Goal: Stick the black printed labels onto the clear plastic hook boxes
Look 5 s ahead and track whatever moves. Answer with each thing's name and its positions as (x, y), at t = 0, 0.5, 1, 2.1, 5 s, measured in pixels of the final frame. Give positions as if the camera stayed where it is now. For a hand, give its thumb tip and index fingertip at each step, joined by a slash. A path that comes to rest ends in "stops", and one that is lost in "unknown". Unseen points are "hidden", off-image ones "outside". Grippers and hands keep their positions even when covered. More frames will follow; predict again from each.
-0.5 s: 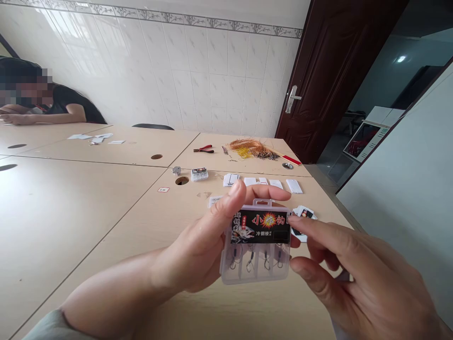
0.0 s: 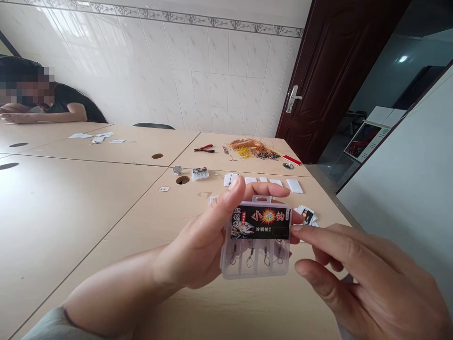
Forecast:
clear plastic hook box with black label: (256, 238) (255, 237) (255, 240) (265, 235) (202, 171)
left hand: (249, 173)/(290, 194) (259, 173)/(284, 193) (253, 173)/(286, 199) (253, 178)/(290, 204) (223, 210)/(223, 181)
right hand: (310, 262)/(296, 236) (309, 263)/(296, 241) (294, 265)/(282, 232) (265, 282)/(250, 240) (285, 262)/(275, 252)

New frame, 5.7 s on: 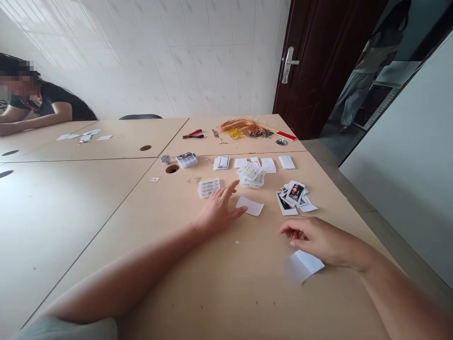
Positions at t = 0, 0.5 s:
white label backing paper: (304, 266) (286, 277)
left hand: (242, 206)/(237, 181) (242, 207)/(244, 189)
right hand: (294, 240)/(281, 241) (296, 273)/(275, 271)

